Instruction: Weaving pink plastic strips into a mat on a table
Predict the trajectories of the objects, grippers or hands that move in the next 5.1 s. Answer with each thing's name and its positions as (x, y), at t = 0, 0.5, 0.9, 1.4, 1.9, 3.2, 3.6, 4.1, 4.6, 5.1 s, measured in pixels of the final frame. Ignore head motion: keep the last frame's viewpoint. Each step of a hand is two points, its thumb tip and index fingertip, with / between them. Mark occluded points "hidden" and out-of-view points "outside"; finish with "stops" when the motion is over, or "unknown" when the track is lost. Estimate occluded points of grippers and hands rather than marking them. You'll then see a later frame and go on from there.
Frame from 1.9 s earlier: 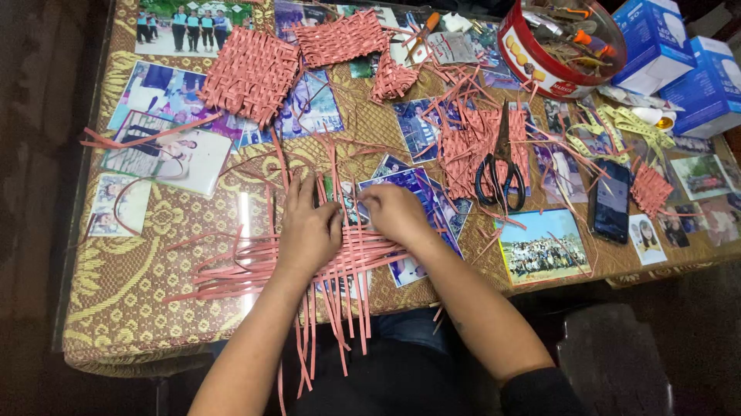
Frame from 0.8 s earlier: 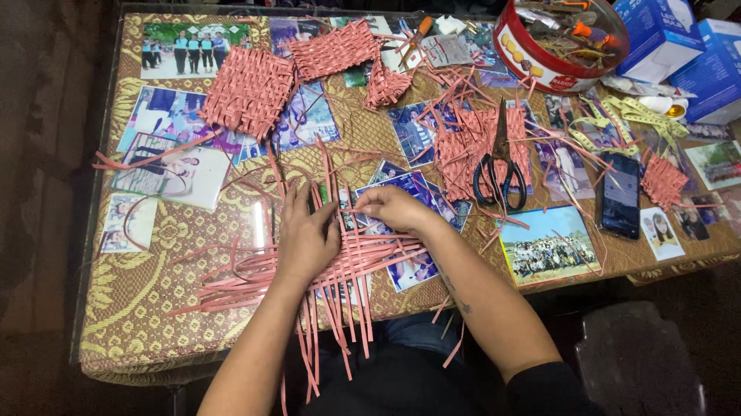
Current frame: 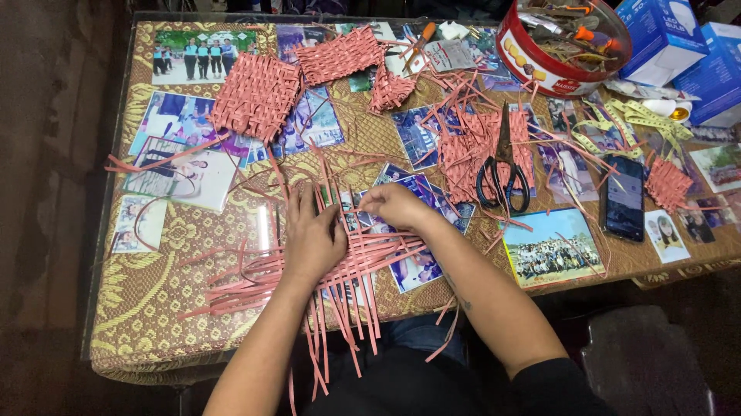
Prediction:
single pink plastic strip: (361, 208) (368, 208) (364, 209) (360, 212) (344, 211) (344, 217) (342, 217) (342, 222) stops
left hand: (342, 228)/(339, 208) (344, 225)/(345, 209) (346, 225)/(349, 209) (347, 225)/(342, 221) (346, 224)/(340, 220) (337, 212)/(332, 210) (336, 212)/(328, 217) (332, 209)/(335, 207) (326, 197)/(327, 188) (338, 179)/(334, 182)
right hand: (364, 208)/(357, 207) (372, 211)/(370, 213) (368, 214)/(366, 213) (363, 217)/(360, 205) (350, 215)/(347, 217) (349, 219)/(349, 218) (349, 218)/(349, 219) (350, 222)/(349, 222) stops

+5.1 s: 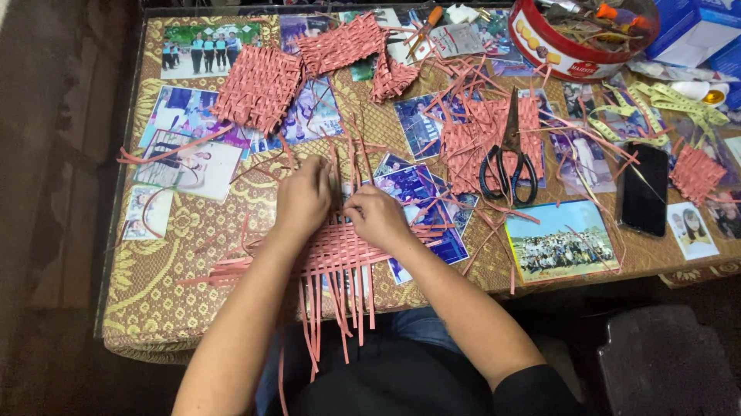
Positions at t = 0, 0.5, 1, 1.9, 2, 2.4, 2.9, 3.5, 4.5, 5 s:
single pink plastic strip: (340, 211) (338, 212) (335, 206) (334, 212) (332, 214) (314, 216) stops
left hand: (330, 169)/(327, 172) (326, 221)/(335, 209) (325, 213)/(333, 210) (310, 221)/(305, 220) (307, 224)/(300, 224) (304, 220)/(297, 223) (316, 212)/(312, 215) (317, 210)/(313, 212) (302, 219)/(301, 214) (298, 204)/(293, 206)
right hand: (348, 214)/(347, 213) (347, 213)/(345, 211) (345, 209)/(343, 208) (348, 219)/(350, 202) (346, 219)/(350, 200) (320, 217)/(316, 214) (321, 217)/(322, 219) (323, 215)/(323, 215) stops

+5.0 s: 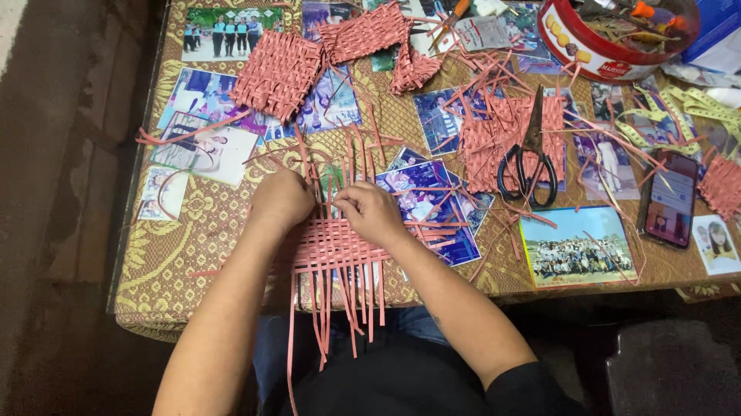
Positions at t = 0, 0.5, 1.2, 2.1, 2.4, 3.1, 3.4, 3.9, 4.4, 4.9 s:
pink mat with long loose strip ends: (328, 245) (329, 244) (330, 245) (331, 247) (332, 247) (321, 251) (323, 249) (318, 250) (315, 253) (309, 256)
single pink plastic strip: (328, 203) (330, 202) (326, 204) (324, 206) (326, 209) (320, 214) (318, 216) (310, 217) (304, 217) (298, 216)
left hand: (313, 192)/(308, 194) (322, 179)/(316, 180) (302, 216)/(306, 207) (309, 215)/(312, 173) (301, 230)/(311, 173) (307, 221)/(304, 198) (305, 219)/(295, 210) (296, 221)/(287, 218) (294, 224)/(283, 223) (280, 221)/(274, 222)
right hand: (337, 203)/(336, 202) (338, 202)/(336, 201) (339, 204)/(337, 204) (337, 207)/(334, 206) (334, 209)/(333, 208) (326, 213)/(320, 211) (337, 213)/(324, 214) (334, 214)/(319, 215) (317, 213)/(312, 204) (309, 220)/(307, 213)

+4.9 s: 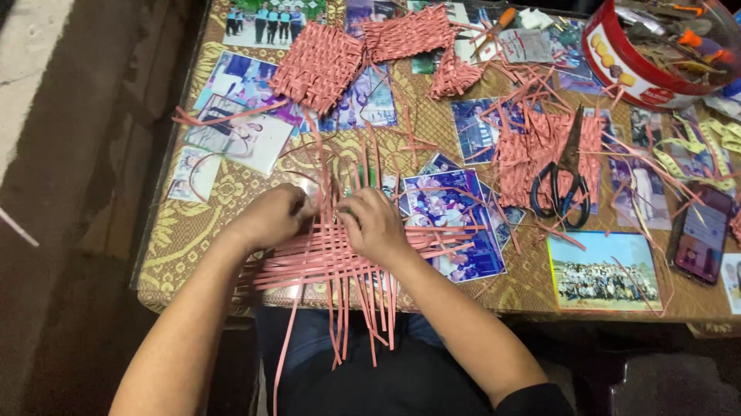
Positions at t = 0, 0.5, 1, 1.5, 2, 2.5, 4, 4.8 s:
pink mat with long loose strip ends: (336, 251) (336, 250) (335, 249) (333, 246) (334, 246) (341, 244) (367, 241) (371, 242)
single pink plastic strip: (329, 209) (323, 207) (324, 206) (319, 206) (320, 210) (327, 201) (365, 209) (374, 209)
left hand: (311, 212)/(303, 213) (308, 215)/(308, 210) (309, 216)/(311, 209) (307, 193)/(310, 192) (314, 214)/(313, 212) (320, 232)/(304, 215) (362, 249)/(342, 226) (363, 248)/(344, 225)
right hand: (340, 214)/(338, 207) (337, 213)/(334, 205) (330, 213)/(333, 202) (327, 209)/(326, 209) (329, 208)/(326, 207) (327, 207)/(322, 197) (393, 213)/(390, 205) (413, 212)/(417, 212)

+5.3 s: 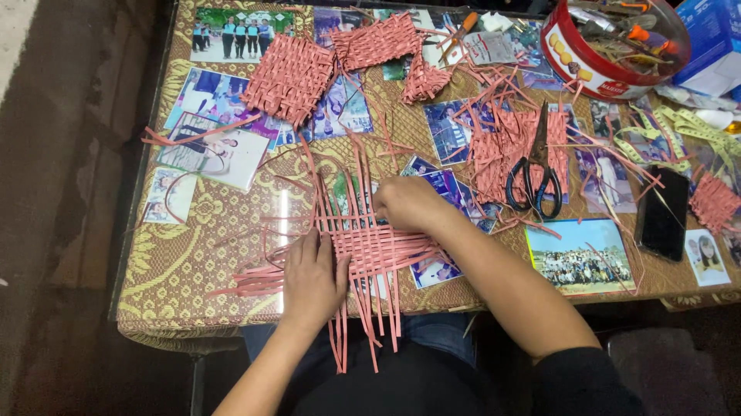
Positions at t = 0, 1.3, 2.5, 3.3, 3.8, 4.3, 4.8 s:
pink mat with long loose strip ends: (355, 250) (342, 242) (342, 247) (357, 247) (363, 244) (367, 242) (355, 238)
left hand: (349, 258)/(327, 238) (335, 240)/(332, 217) (339, 241)/(331, 229) (358, 246)/(351, 228) (360, 243)/(352, 227) (396, 227)/(402, 211) (391, 227)/(391, 213)
right hand: (377, 217)/(377, 215) (349, 233)/(343, 217) (349, 239)/(350, 225) (383, 251)/(386, 234) (385, 275)/(399, 249) (389, 279)/(402, 246) (380, 280)/(370, 253)

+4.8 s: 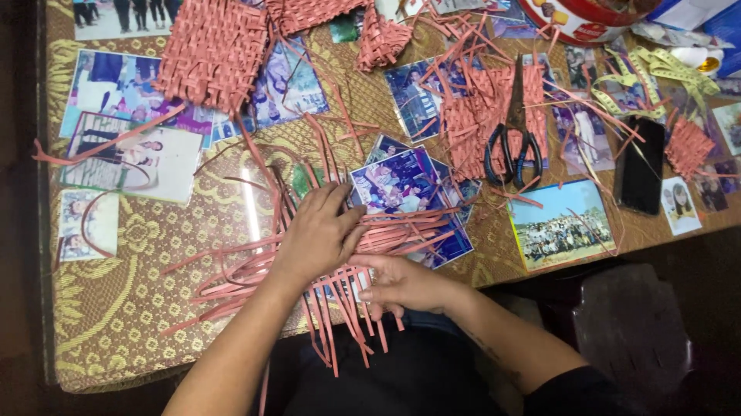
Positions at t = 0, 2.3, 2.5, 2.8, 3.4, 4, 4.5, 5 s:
pink mat with long loose strip ends: (326, 246) (328, 254) (330, 252) (313, 263) (311, 262) (312, 253) (315, 253) (318, 245)
left hand: (366, 228)/(364, 209) outside outside outside/(255, 399) (303, 308)/(261, 292) (281, 294)/(265, 288) (304, 272)/(266, 248) (307, 246)/(267, 202)
right hand: (361, 294)/(346, 260) (385, 266)/(381, 263) (389, 268)/(385, 265) (379, 282)/(375, 274) (268, 267)/(254, 260) (279, 247)/(274, 236) (286, 228)/(284, 209) (309, 218)/(305, 188)

